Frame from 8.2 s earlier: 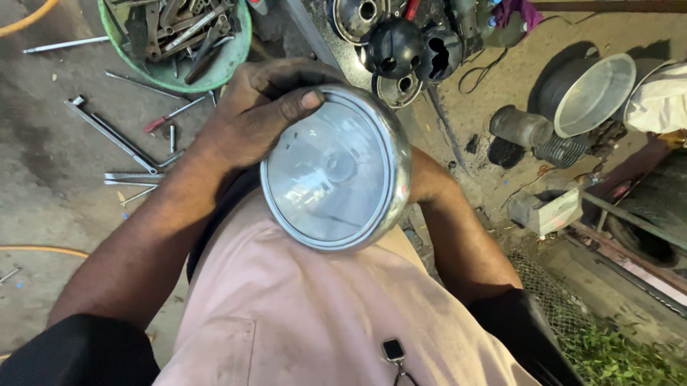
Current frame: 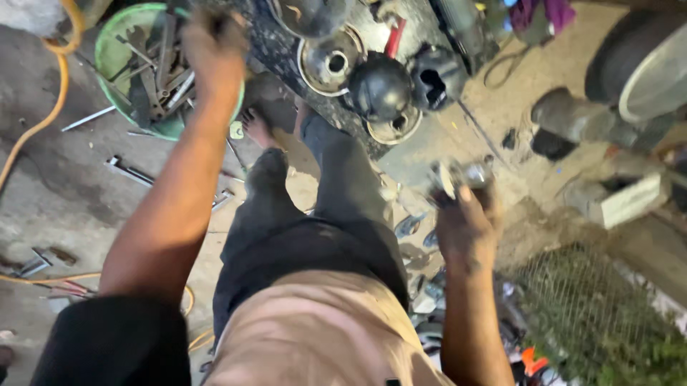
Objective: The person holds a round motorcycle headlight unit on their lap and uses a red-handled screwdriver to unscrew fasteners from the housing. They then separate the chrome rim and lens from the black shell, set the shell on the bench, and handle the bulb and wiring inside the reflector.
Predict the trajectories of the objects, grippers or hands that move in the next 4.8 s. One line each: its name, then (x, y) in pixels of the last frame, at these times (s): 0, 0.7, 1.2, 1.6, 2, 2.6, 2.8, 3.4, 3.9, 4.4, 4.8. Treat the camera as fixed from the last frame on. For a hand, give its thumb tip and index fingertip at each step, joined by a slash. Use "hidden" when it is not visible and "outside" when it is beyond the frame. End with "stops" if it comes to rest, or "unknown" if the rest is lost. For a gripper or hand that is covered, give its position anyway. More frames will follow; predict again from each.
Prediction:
cream plastic bulb holder with wires: (445, 179) (313, 270) (303, 307) (296, 307) (290, 311) (307, 285) (319, 272) (348, 268) (331, 288) (324, 282) (334, 292)
glass headlight bulb with metal base: (473, 175) (340, 271) (321, 311) (313, 311) hidden hidden hidden hidden hidden hidden hidden
left hand: (274, 21)/(264, 18) (317, 302)/(313, 258) (298, 348)/(289, 306) (294, 351)/(288, 306) (287, 350)/(297, 312) (308, 312)/(306, 277) (319, 299)/(317, 272) (350, 302)/(344, 254) (337, 324)/(337, 287) (329, 317)/(322, 268) (337, 341)/(322, 284)
right hand: (461, 192)/(472, 167) (375, 295)/(370, 252) (335, 295)/(327, 281) (325, 292)/(321, 276) (308, 313)/(322, 292) (328, 281)/(339, 275) (341, 271)/(348, 266) (366, 256)/(368, 258) (350, 280)/(353, 268) (348, 266)/(346, 267) (357, 267)/(354, 273)

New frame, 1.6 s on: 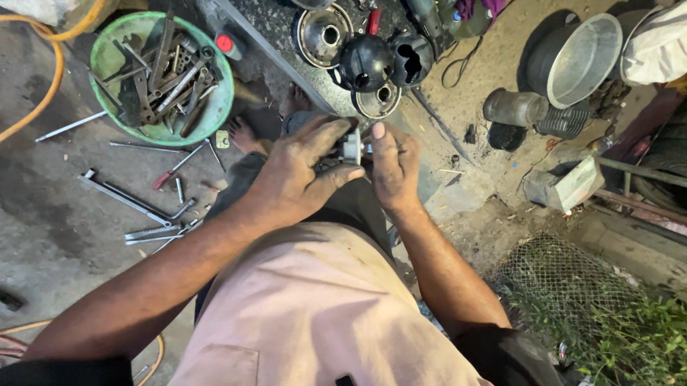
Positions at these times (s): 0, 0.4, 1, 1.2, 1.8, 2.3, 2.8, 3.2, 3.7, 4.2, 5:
cream plastic bulb holder with wires: (352, 147) (345, 154) (354, 143) (363, 133) (385, 136) (375, 145) (366, 146) (378, 152) (366, 148) (364, 157) (383, 156)
left hand: (359, 173)/(351, 125) (352, 175)/(351, 159) (360, 158)/(354, 131) (368, 147)/(362, 129) (394, 158)/(382, 116) (388, 165)/(379, 148) (381, 160)/(365, 126) (392, 178)/(372, 127) (381, 172)/(365, 139) (381, 176)/(364, 134) (370, 164)/(368, 130)
right hand: (377, 128)/(363, 140) (366, 145)/(367, 151) (374, 133)/(376, 148) (382, 128)/(382, 144) (400, 122)/(396, 141) (393, 130)/(389, 139) (387, 129)/(379, 149) (393, 133)/(386, 157) (386, 128)/(386, 144) (384, 136)/(384, 159) (404, 124)/(384, 146)

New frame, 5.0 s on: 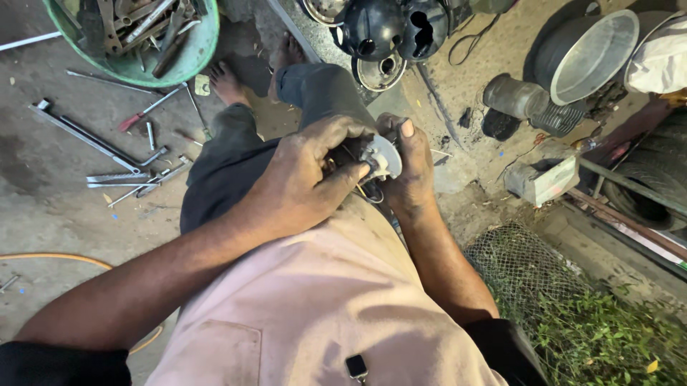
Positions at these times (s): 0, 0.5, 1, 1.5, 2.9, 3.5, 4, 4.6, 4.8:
cream plastic bulb holder with wires: (380, 159) (321, 169) (310, 163) (311, 162) (279, 220) (278, 214) (286, 215) (284, 215) (295, 219)
glass headlight bulb with metal base: hidden (352, 173) (340, 170) (339, 164) (306, 220) (305, 209) (313, 206) (315, 204) (326, 211)
left hand: (364, 171)/(368, 130) (333, 207)/(342, 121) (307, 196)/(327, 126) (306, 193)/(324, 126) (292, 264)/(290, 177) (288, 236)/(292, 170) (288, 235)/(295, 174) (287, 224)/(296, 174) (296, 227)/(309, 178)
right hand: (408, 124)/(382, 141) (423, 172)/(387, 155) (369, 202)/(383, 159) (338, 195)/(365, 149) (307, 244)/(316, 196) (301, 233)/(319, 200) (312, 221)/(326, 199) (314, 222)/(328, 201) (319, 226)/(334, 204)

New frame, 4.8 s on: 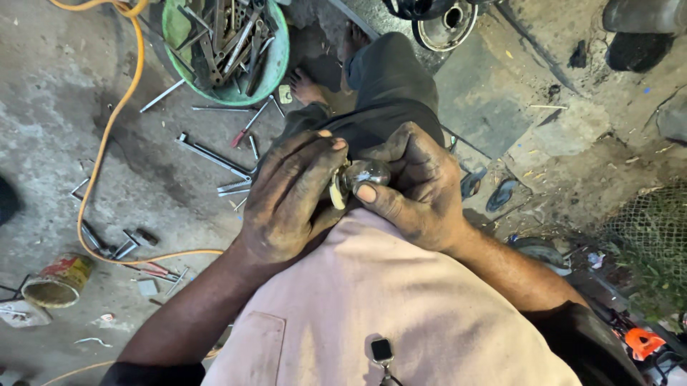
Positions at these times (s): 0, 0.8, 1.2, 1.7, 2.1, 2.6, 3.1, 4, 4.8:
cream plastic bulb holder with wires: (338, 186) (330, 178) (349, 187) (255, 197) (293, 171) (339, 169) (330, 171) (328, 154) (340, 170)
glass headlight bulb with metal base: (367, 174) (358, 181) (373, 185) (450, 172) (426, 143) (403, 153) (395, 152) (379, 141) (380, 141)
left hand: (345, 195)/(338, 141) (338, 220)/(337, 145) (357, 224)/(349, 149) (290, 188)/(283, 171) (318, 165)/(320, 145) (380, 170)/(385, 130) (371, 164)/(377, 129) (365, 155)/(363, 121) (353, 142)/(363, 125)
right hand: (362, 189)/(378, 166) (358, 208)/(375, 169) (366, 205)/(379, 165) (437, 177)/(452, 151) (440, 171)/(439, 129) (437, 154)/(406, 130) (437, 131)/(392, 129) (417, 129)/(397, 127) (413, 124)/(390, 126)

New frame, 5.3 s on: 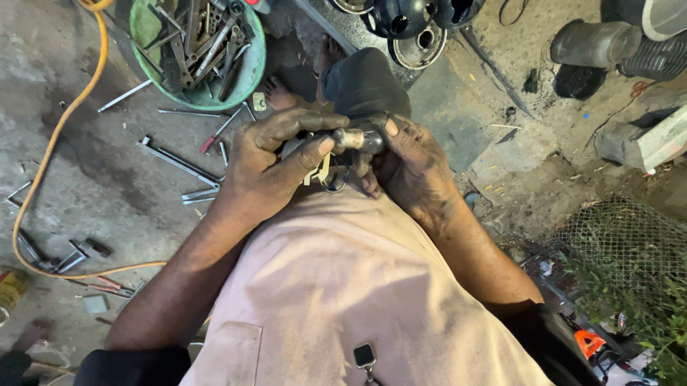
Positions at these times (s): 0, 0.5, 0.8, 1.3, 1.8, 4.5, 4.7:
cream plastic bulb holder with wires: (317, 169) (310, 162) (324, 174) (333, 176) (318, 151) hidden outside
glass headlight bulb with metal base: (359, 140) (361, 148) (362, 146) (365, 148) (361, 132) outside outside
left hand: (332, 144)/(338, 124) (341, 158)/(349, 143) (338, 143)/(361, 140) (350, 155)/(363, 139) (326, 113)/(331, 112) unknown
right hand: (390, 121)/(364, 128) (387, 126)/(367, 129) (389, 119)/(365, 134) (391, 118)/(371, 140) (388, 126)/(379, 116) outside outside

